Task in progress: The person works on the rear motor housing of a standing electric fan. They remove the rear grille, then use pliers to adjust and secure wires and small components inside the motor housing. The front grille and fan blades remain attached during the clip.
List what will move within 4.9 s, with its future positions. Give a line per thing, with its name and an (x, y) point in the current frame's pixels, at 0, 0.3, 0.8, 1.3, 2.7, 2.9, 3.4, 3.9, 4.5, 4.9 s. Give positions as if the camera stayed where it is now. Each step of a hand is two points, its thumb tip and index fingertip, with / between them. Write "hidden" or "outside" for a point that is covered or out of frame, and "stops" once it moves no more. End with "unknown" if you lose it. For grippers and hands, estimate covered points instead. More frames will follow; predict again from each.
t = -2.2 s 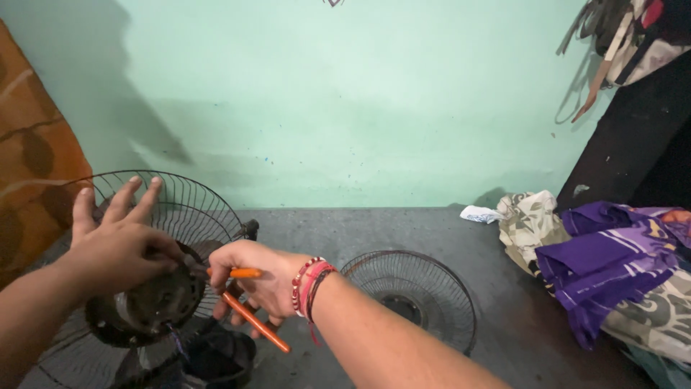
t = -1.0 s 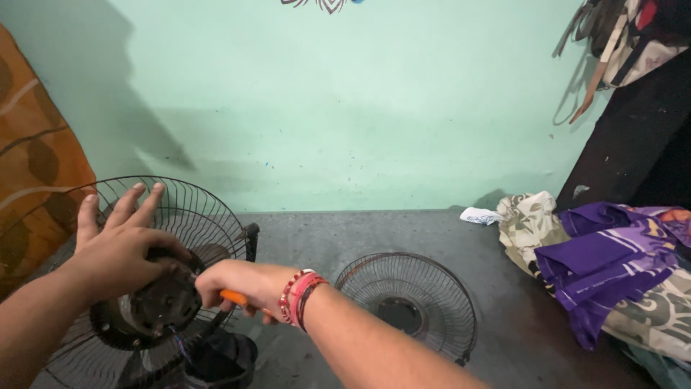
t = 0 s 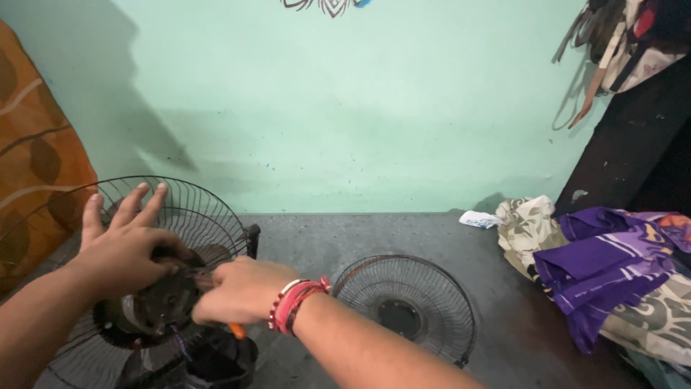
orange-handled pliers: (219, 303) (214, 304) (205, 336) outside hidden hidden hidden hidden hidden hidden
left hand: (178, 269)/(182, 265) (171, 274)/(176, 269) (172, 271)/(176, 265) (127, 368)/(156, 332) (166, 272)/(162, 178) (155, 277)/(160, 195) (174, 288)/(157, 184) (168, 288)/(151, 178) (170, 285)/(154, 180) (178, 282)/(156, 177)
right hand: (209, 317)/(232, 320) (199, 310)/(221, 315) (199, 373)/(207, 340) outside (160, 277)/(176, 275) (179, 271)/(189, 265) (186, 283)/(198, 277) (187, 281)/(201, 273) (175, 277)/(210, 281) (181, 272)/(206, 270)

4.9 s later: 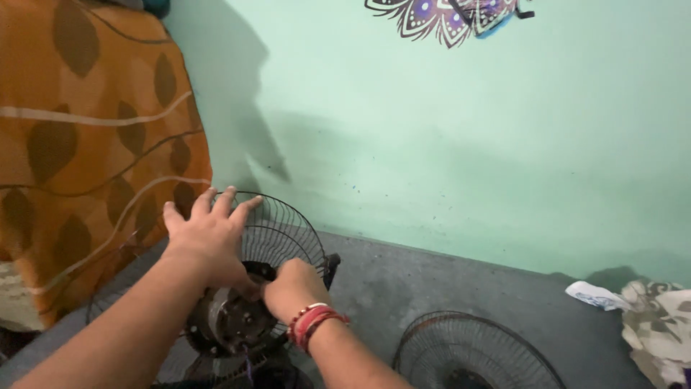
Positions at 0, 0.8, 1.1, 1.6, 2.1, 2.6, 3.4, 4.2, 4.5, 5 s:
right hand: (258, 290)/(279, 292) (279, 287)/(275, 291) (282, 294)/(266, 289) (285, 296)/(271, 276) (274, 321)/(259, 302) (280, 315)/(259, 285) (278, 312)/(271, 290) (278, 318)/(268, 296) (272, 297)/(271, 290) (262, 290)/(279, 298)

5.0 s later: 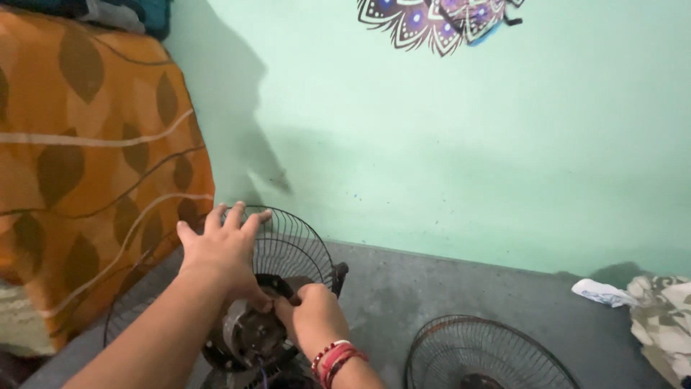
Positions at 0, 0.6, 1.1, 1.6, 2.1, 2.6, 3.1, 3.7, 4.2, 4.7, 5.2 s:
left hand: (262, 314)/(262, 214) (253, 304)/(264, 216) (255, 308)/(264, 216) (253, 308)/(262, 217) (253, 310)/(263, 216) (208, 281)/(196, 238) outside outside outside outside outside
right hand: (275, 301)/(291, 309) (285, 312)/(291, 302) (300, 301)/(318, 320) (285, 314)/(298, 306) (277, 322)/(293, 320) outside outside outside outside outside outside

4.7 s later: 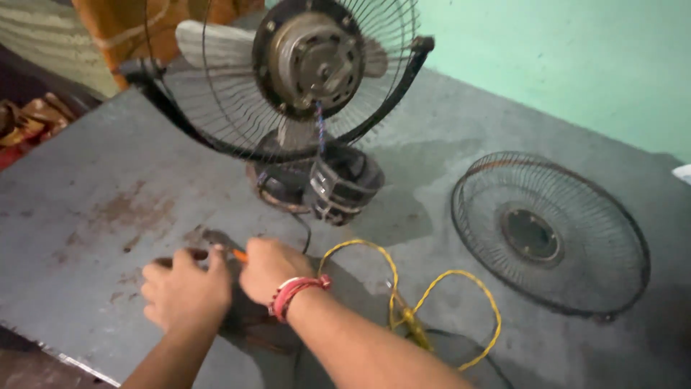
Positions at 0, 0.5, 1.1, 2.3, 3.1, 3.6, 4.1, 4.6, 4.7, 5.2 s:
orange-handled pliers: (232, 253) (272, 132) (362, 38) (377, 112) (374, 141) (369, 140) (369, 142) (370, 139) (370, 137) (349, 138)
left hand: (219, 251)/(196, 256) (184, 106)/(211, 108) (257, 86)/(248, 103) (285, 116)/(280, 126) (291, 121)/(299, 130) (289, 116)/(293, 128) (288, 115)/(293, 127) stops
right hand: (247, 265)/(256, 259) (261, 160)/(271, 159) (366, 83)/(359, 95) (382, 151)/(367, 149) (354, 154)/(348, 159) (351, 141)/(343, 150) (343, 137)/(343, 142) (335, 134)/(344, 143) (332, 134)/(343, 145) (313, 143)/(325, 152)

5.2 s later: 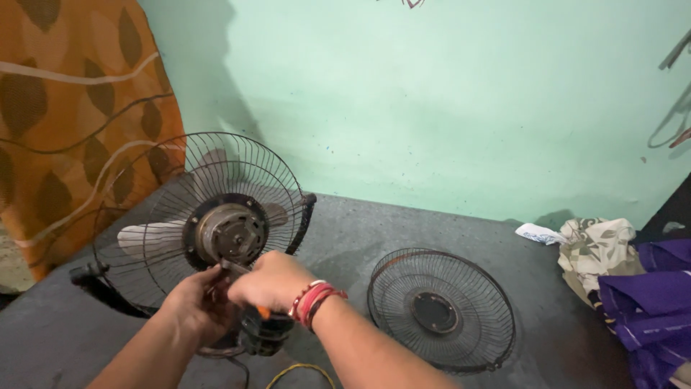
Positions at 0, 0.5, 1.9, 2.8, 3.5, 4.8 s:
orange-handled pliers: (255, 294) (251, 294) (247, 273) (273, 285) (274, 282) (267, 288)
left hand: (216, 266)/(222, 272) (217, 264)/(213, 278) (220, 267)/(219, 279) (228, 262)/(221, 276) (227, 260)/(229, 274) (213, 267)/(210, 281)
right hand: (235, 296)/(247, 298) (257, 311)/(263, 304) (267, 298)/(278, 293) (266, 275)/(260, 278) (274, 275)/(258, 278) (241, 288)/(253, 291)

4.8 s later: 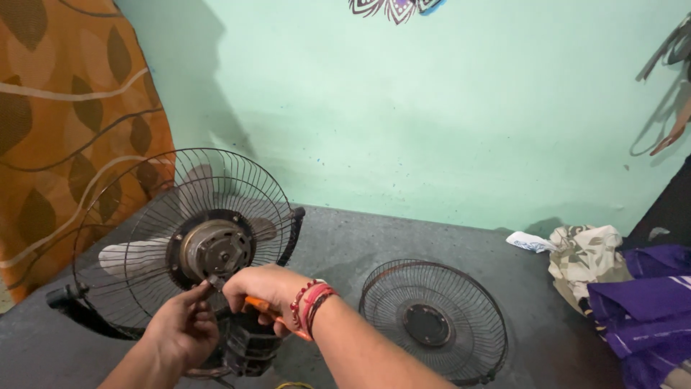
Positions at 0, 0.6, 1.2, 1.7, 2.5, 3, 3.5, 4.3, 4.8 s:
orange-handled pliers: (257, 304) (260, 294) (237, 280) (226, 382) outside outside stops
left hand: (204, 282)/(201, 297) (207, 276)/(198, 296) (197, 282)/(199, 291) (185, 298)/(194, 301) (168, 339)/(171, 351) (201, 232)/(188, 203) (203, 279)/(223, 225) (189, 245)/(198, 235) (184, 265)/(193, 239)
right hand: (232, 304)/(244, 306) (240, 289)/(248, 296) (231, 324)/(242, 302) outside outside (186, 284)/(208, 274) (199, 274)/(209, 289) (200, 276)/(206, 288) (207, 294)/(218, 288)

